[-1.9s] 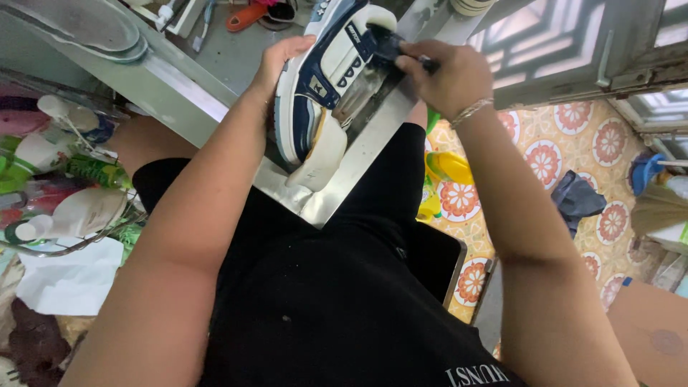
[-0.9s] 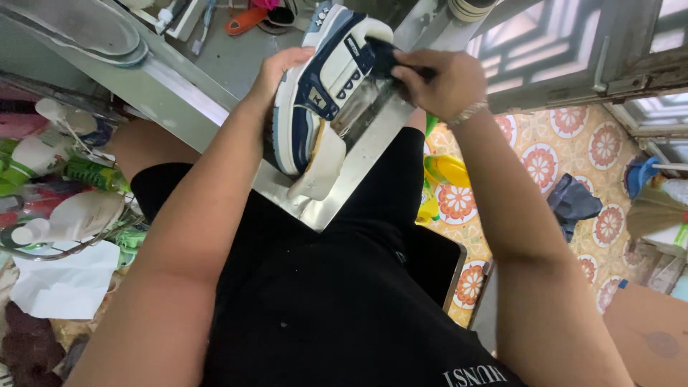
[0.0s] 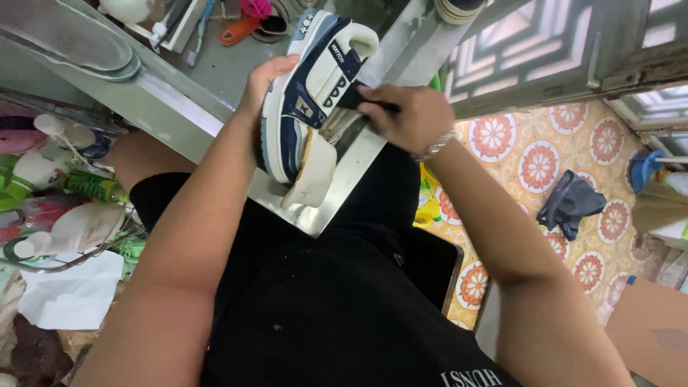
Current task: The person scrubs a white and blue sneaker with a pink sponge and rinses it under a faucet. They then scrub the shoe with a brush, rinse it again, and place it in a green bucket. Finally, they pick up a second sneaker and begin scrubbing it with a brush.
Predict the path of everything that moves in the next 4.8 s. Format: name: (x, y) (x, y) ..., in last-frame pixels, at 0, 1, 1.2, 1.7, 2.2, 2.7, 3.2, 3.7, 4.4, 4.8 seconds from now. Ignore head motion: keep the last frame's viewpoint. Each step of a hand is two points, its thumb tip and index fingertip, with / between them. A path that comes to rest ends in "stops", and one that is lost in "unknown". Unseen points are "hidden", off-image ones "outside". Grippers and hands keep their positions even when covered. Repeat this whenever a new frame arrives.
white and navy sneaker: (314, 99) (311, 100) (312, 101) (311, 98) (311, 96) (311, 94) (301, 76) (271, 56) (259, 48) (265, 52)
black scrub brush: (359, 98) (361, 80) (377, 80) (367, 71) (360, 92) (372, 68) (347, 18) (308, 37) (288, 36) (299, 22)
left hand: (288, 57)/(310, 60) (292, 59)/(313, 68) (286, 58)/(307, 62) (291, 58)/(310, 63) (287, 55)/(310, 62) (280, 53)/(302, 53) (262, 37)/(294, 29) (227, 22)/(262, 5) (209, 12)/outside (211, 16)/outside
right hand: (366, 98)/(371, 83) (369, 92)/(376, 79) (381, 93)/(387, 79) (366, 86)/(371, 71) (367, 94)/(372, 79) (368, 79)/(374, 66) (352, 58)/(351, 30) (318, 59)/(315, 33) (305, 48)/(304, 24) (306, 38)/(304, 18)

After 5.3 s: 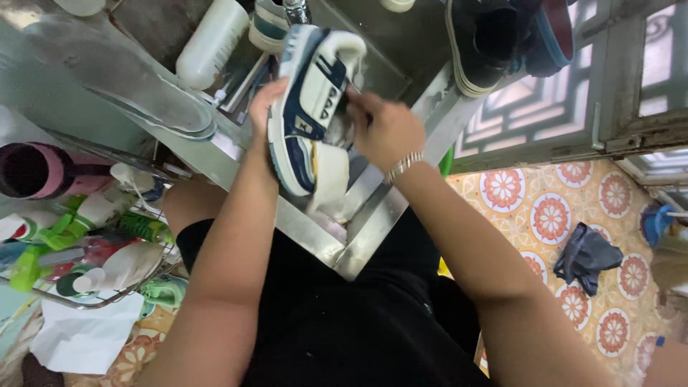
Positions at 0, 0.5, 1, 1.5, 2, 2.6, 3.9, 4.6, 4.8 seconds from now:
white and navy sneaker: (314, 113) (317, 118) (304, 112) (301, 99) (297, 81) (289, 83) (249, 43) (288, 75) (295, 75)
black scrub brush: (347, 95) (360, 88) (338, 91) (390, 88) (349, 95) hidden hidden hidden hidden
clear plastic measuring cup: hidden hidden hidden hidden hidden (76, 20) outside (412, 65) (401, 70)
left hand: (284, 87)/(309, 78) (278, 87)/(305, 75) (271, 81)/(297, 72) (264, 78)/(286, 66) (278, 76)/(259, 35) (259, 81)/(244, 51) (234, 92)/(252, 73) (241, 79)/(262, 68) (249, 80)/(266, 71)
right hand: (356, 107)/(354, 93) (360, 102)/(359, 88) (344, 101)/(342, 87) (399, 103)/(402, 88) (361, 105)/(360, 93) (361, 110)/(354, 98) outside (404, 78)/(421, 64) (401, 75)/(419, 55)

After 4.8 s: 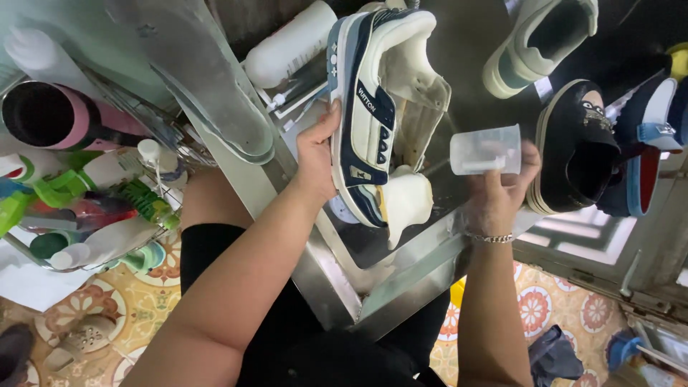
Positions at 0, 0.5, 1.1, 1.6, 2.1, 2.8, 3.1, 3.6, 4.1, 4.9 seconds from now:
white and navy sneaker: (385, 120) (383, 117) (381, 134) (381, 133) (380, 130) (380, 133) (378, 131) (380, 138) stops
clear plastic measuring cup: (486, 151) (503, 153) (481, 126) (473, 119) (474, 111) (457, 92) (464, 96) (466, 96) (499, 99) (460, 126)
right hand: (488, 162)/(514, 149) (536, 171)/(516, 115) (475, 158)/(501, 106) (478, 148)/(484, 107) (478, 141)/(485, 98) (465, 118)/(477, 79) (468, 124)/(484, 83) (469, 126)/(493, 86) (489, 127)/(524, 87) (447, 148)/(474, 110)

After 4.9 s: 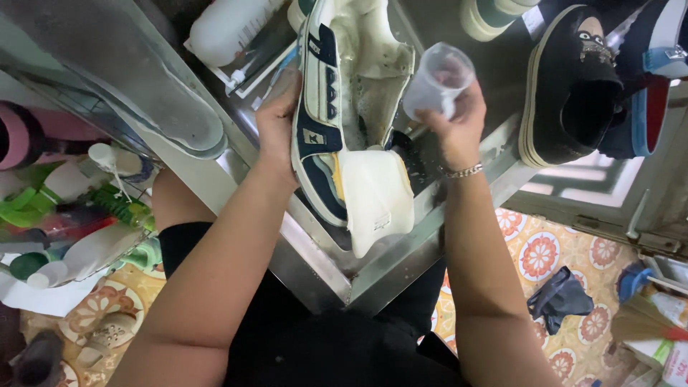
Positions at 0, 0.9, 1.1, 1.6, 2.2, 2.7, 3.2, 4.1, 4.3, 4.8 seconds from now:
white and navy sneaker: (349, 116) (348, 116) (349, 112) (335, 105) (348, 104) (367, 98) (376, 106) (325, 103) (319, 104) (330, 111)
clear plastic measuring cup: (439, 83) (424, 66) (408, 69) (389, 70) (380, 81) (391, 86) (398, 77) (414, 59) (430, 54) (413, 61)
left hand: (294, 77)/(324, 78) (304, 78)/(335, 82) (304, 76)/(333, 76) (301, 61)/(322, 59) (321, 61)/(337, 48) (347, 69)/(335, 34) (364, 78)/(344, 33) (276, 69)/(302, 59) (276, 71)/(302, 61) (291, 70)/(322, 59)
right hand: (425, 111)/(450, 62) (399, 95)/(437, 49) (389, 97)/(420, 51) (376, 100)/(402, 56) (369, 112)/(390, 62) (367, 107)/(390, 63) (361, 107)/(398, 53) (396, 90)/(432, 43) (414, 77)/(457, 36) (431, 88)/(434, 36)

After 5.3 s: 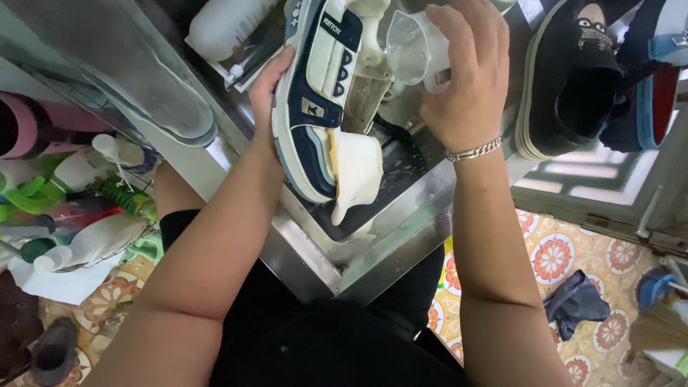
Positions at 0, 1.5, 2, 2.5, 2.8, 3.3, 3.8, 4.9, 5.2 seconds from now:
white and navy sneaker: (328, 95) (345, 90) (382, 88) (356, 87) (318, 76) (286, 58) (311, 57) (287, 27) (343, 94)
clear plastic measuring cup: (416, 49) (388, 75) (387, 76) (386, 76) (381, 65) (383, 11) outside outside outside
left hand: (287, 50)/(320, 44) (304, 38)/(334, 35) (360, 72)/(345, 16) (322, 49)/(319, 15) (256, 40)/(284, 31) (224, 44)/(249, 24) (269, 26)/(302, 14) (267, 64)/(289, 55) (305, 74)/(324, 82)
right hand: (443, 76)/(437, 20) (369, 109)/(395, 62) (364, 101)/(392, 52) (359, 103)/(379, 53) (365, 93)/(387, 48) (353, 71)/(343, 70) outside (229, 75)/(242, 0) (337, 136)/(346, 104)

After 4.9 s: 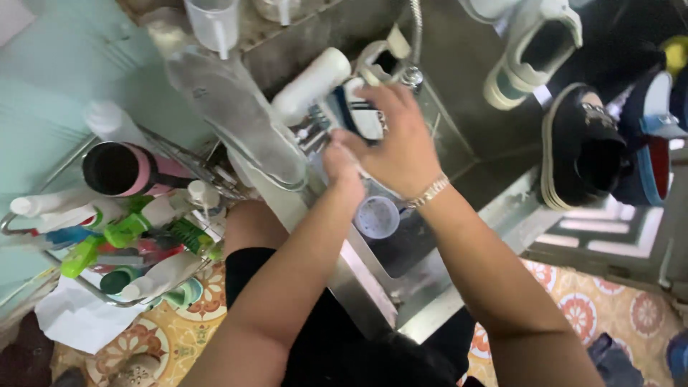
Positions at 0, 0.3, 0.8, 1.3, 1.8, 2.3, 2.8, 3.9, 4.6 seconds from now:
white and navy sneaker: (355, 110) (399, 159) (447, 121) (437, 117) (462, 130) stops
white sneaker with green heel: (382, 58) (382, 58) (382, 58) (389, 65) (397, 136) (384, 151) (392, 149) (409, 123) (418, 124)
left hand: (329, 134)/(345, 129) (360, 143)/(373, 150) (390, 116)/(374, 85) (365, 103)/(372, 81) (394, 165)/(390, 142) unknown
right hand: (336, 142)/(354, 95) (395, 191)/(393, 167) (429, 154)/(476, 121) (438, 135)/(460, 98) (386, 130)/(373, 141) (386, 144)/(401, 138) (393, 140)/(415, 125) (408, 129)/(407, 119) (412, 124)/(418, 118)

